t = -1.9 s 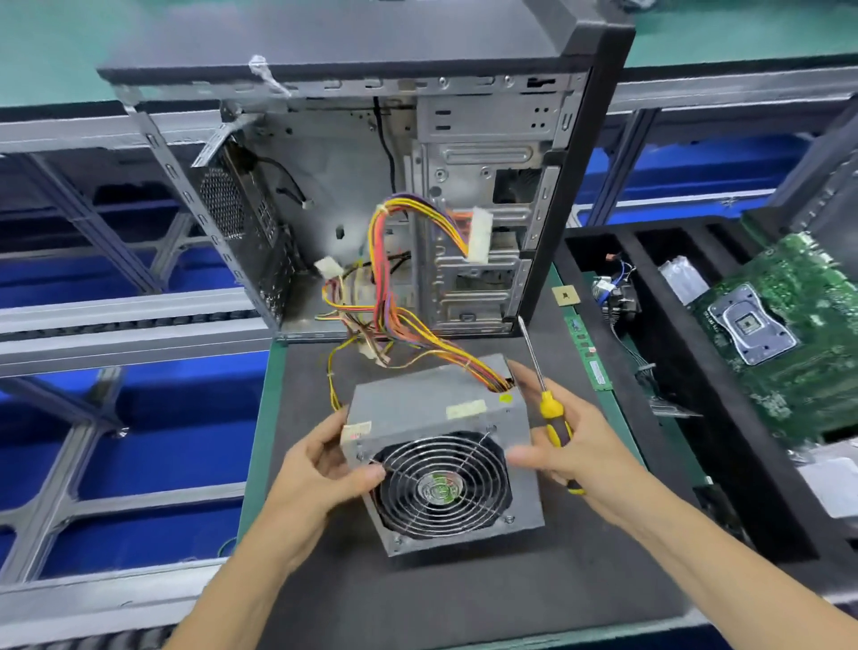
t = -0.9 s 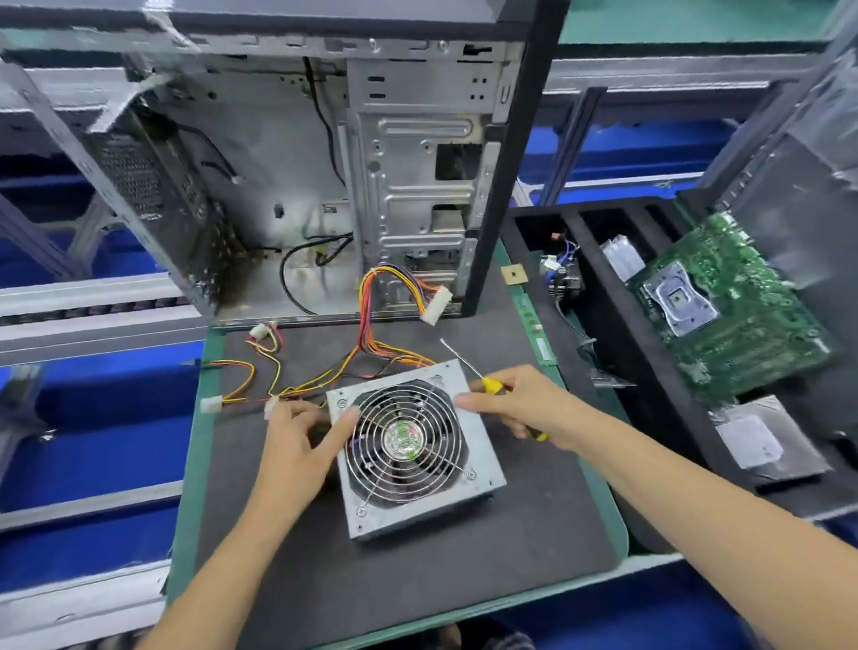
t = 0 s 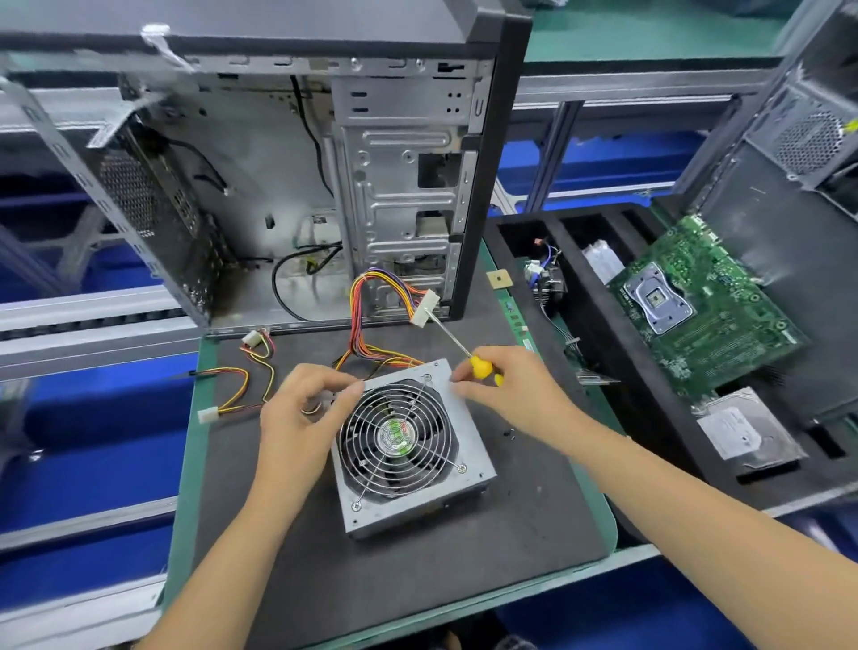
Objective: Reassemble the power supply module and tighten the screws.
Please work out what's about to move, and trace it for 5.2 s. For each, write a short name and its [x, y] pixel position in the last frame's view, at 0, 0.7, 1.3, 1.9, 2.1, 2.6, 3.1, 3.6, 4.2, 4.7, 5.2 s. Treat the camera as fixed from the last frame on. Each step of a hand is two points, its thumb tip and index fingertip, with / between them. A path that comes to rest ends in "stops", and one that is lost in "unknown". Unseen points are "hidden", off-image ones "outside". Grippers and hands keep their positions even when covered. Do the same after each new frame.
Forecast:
yellow-handled screwdriver: [479, 365] [368, 354] [397, 334] [394, 333] [389, 337] [384, 340] [364, 339] [356, 345] stops
left hand: [359, 388]/[363, 388] [306, 366]/[314, 357] [307, 353]/[316, 342] [319, 365]/[322, 360] [323, 372]/[322, 366] [318, 376]/[319, 363] [327, 402]/[331, 384] [331, 395]/[335, 386] [328, 387]/[332, 378] [332, 390]/[335, 383] [330, 393]/[335, 386]
right hand: [454, 386]/[459, 388] [359, 374]/[338, 337] [395, 343]/[395, 333] [395, 342]/[381, 326] [386, 345]/[375, 330] [383, 351]/[395, 341] [361, 350]/[357, 338] [351, 354]/[345, 339] stops

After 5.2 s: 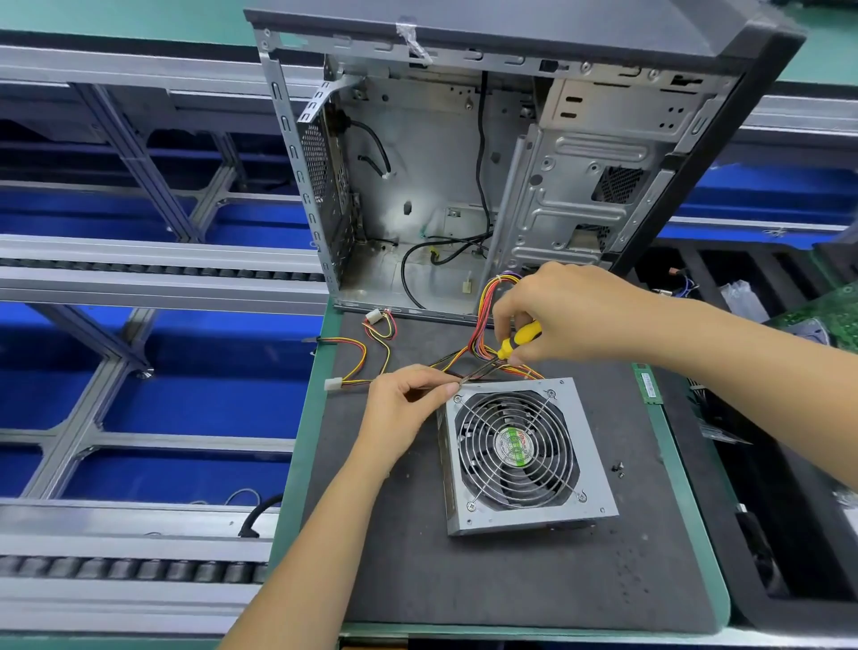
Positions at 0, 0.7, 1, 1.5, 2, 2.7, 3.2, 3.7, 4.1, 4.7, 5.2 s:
yellow-handled screwdriver: [504, 351] [500, 351] [489, 346] [476, 353] [484, 351] [484, 352] [473, 362] [478, 349] [480, 349] [488, 346] [478, 351]
right hand: [499, 361]/[493, 341] [495, 357]/[488, 337] [488, 348]/[472, 333] [456, 341]/[480, 314] [460, 331]/[479, 301] [480, 338]/[500, 327] [487, 320]/[473, 328] [474, 325]/[461, 305] [451, 332]/[471, 302] [473, 357]/[484, 306] [479, 323]/[496, 320]

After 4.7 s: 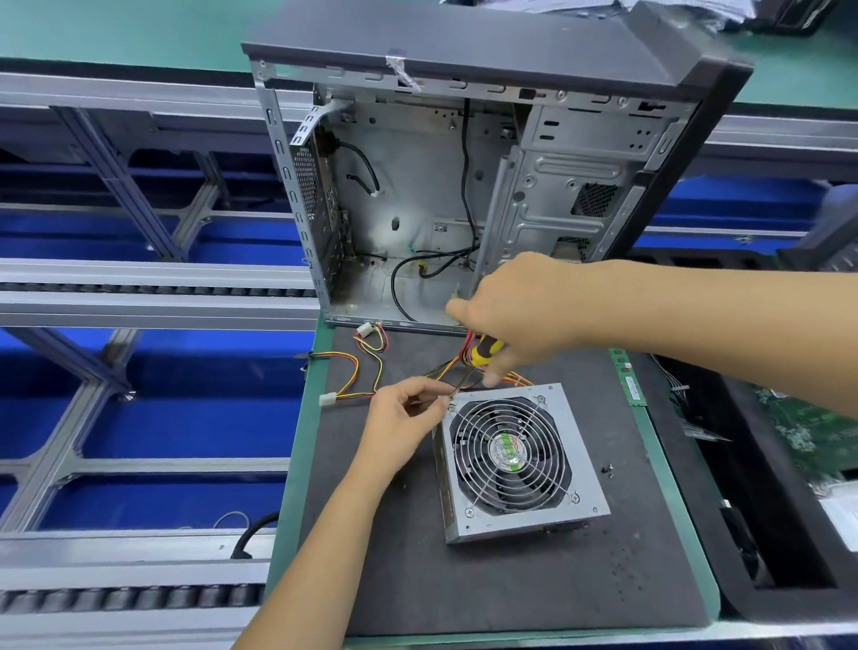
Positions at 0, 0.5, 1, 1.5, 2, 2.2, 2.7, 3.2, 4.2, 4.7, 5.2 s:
yellow-handled screwdriver: [480, 355] [471, 359] [461, 371] [471, 358] [469, 369] [463, 386] [460, 382] [463, 359] [455, 381] [467, 364] [478, 348]
right hand: [466, 366]/[475, 317] [470, 333]/[486, 330] [478, 326]/[471, 336] [488, 316]/[490, 327] [482, 328]/[485, 339] [475, 341]/[479, 354] [485, 337]/[476, 349] [486, 315]/[477, 332] [461, 338]/[461, 338] unknown

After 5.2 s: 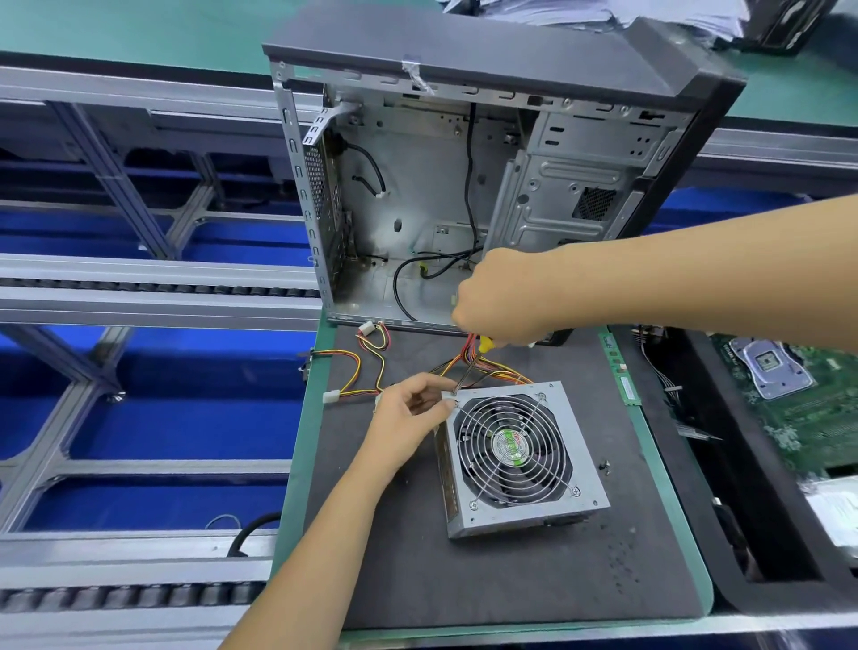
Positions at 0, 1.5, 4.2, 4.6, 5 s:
right hand: [504, 307]/[500, 307] [463, 323]/[487, 309] unknown

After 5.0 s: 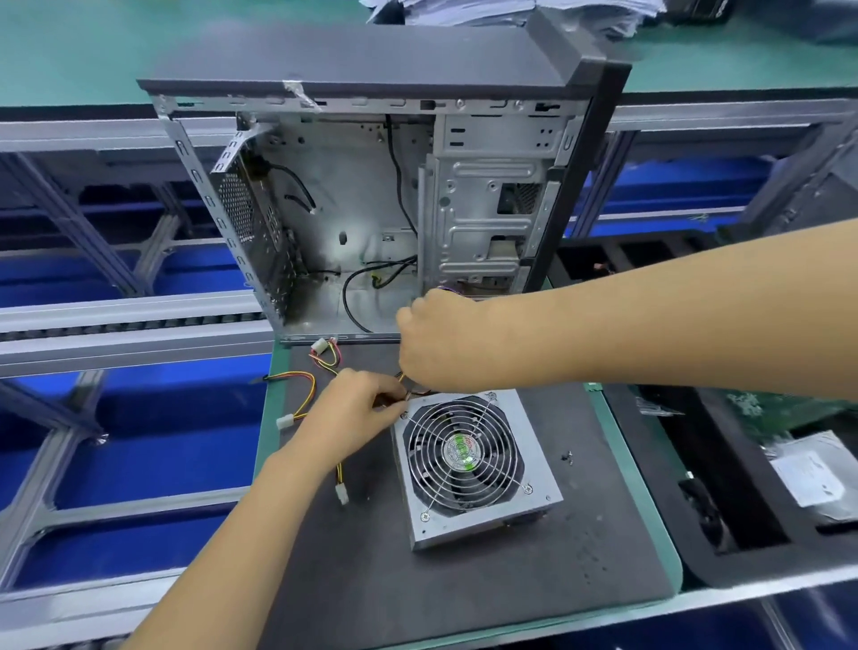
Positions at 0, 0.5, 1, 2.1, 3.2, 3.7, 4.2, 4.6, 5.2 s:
yellow-handled screwdriver: hidden [434, 361] [667, 380] [665, 361] [666, 360] [663, 379] [611, 387] [581, 405] [597, 388]
handful of small screws: hidden hidden [689, 437] [658, 441] hidden [570, 429] [557, 423] stops
left hand: [400, 401]/[404, 402] [407, 377]/[394, 378] [565, 410]/[562, 401] [630, 413]/[630, 408] [658, 425]/[659, 417] [568, 425]/[578, 419] [537, 398]/[552, 401] [529, 376]/[540, 381] [520, 376]/[529, 370]

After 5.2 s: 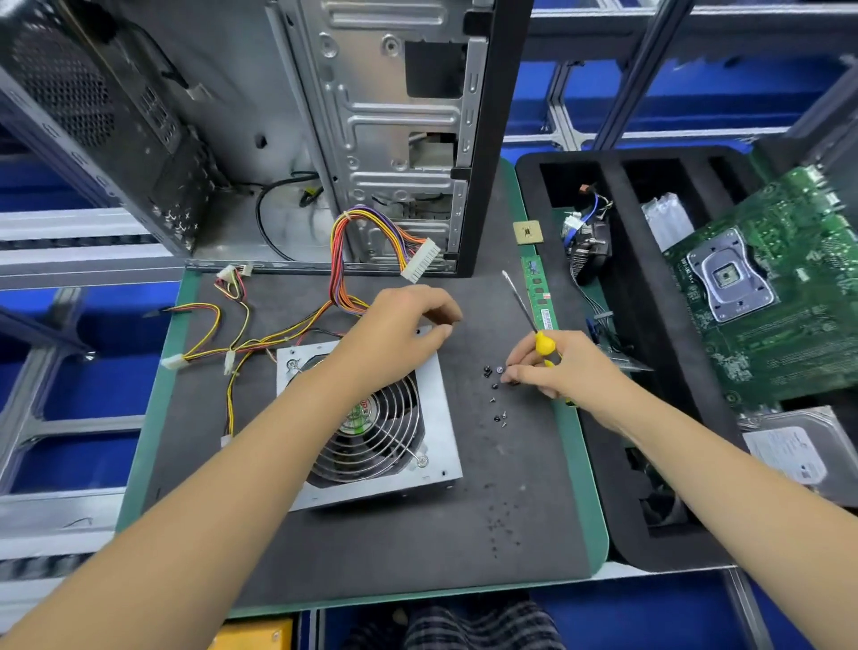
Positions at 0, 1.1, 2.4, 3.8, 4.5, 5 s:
yellow-handled screwdriver: [543, 342] [405, 298] [342, 285] [306, 301] [307, 298] [292, 297]
small dark screw: hidden [298, 288] [266, 310] [287, 349] [292, 348] [297, 347]
left hand: [443, 324]/[457, 317] [293, 303]/[298, 290] [269, 317]/[266, 304] [287, 357]/[287, 341] [285, 351]/[294, 343] [286, 353]/[295, 344]
right hand: [508, 372]/[512, 371] [399, 317]/[410, 320] [335, 298]/[340, 305] [291, 302]/[296, 297] [289, 305]/[297, 294] [289, 301]/[280, 278]

